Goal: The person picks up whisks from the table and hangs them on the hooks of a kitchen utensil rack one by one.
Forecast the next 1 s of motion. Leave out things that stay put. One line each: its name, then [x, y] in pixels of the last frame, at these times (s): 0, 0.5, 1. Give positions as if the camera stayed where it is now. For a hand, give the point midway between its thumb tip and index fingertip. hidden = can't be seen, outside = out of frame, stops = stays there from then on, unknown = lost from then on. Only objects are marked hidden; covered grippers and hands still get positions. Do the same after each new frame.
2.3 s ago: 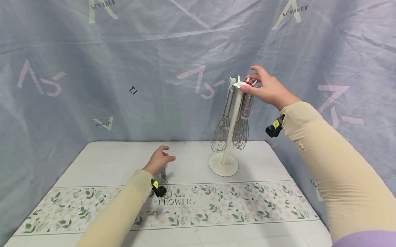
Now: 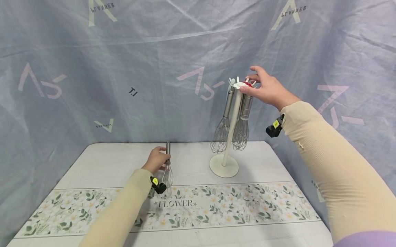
small steel whisk: [168, 163] [179, 147] [193, 133]
left hand: [169, 152] [182, 135] [196, 120]

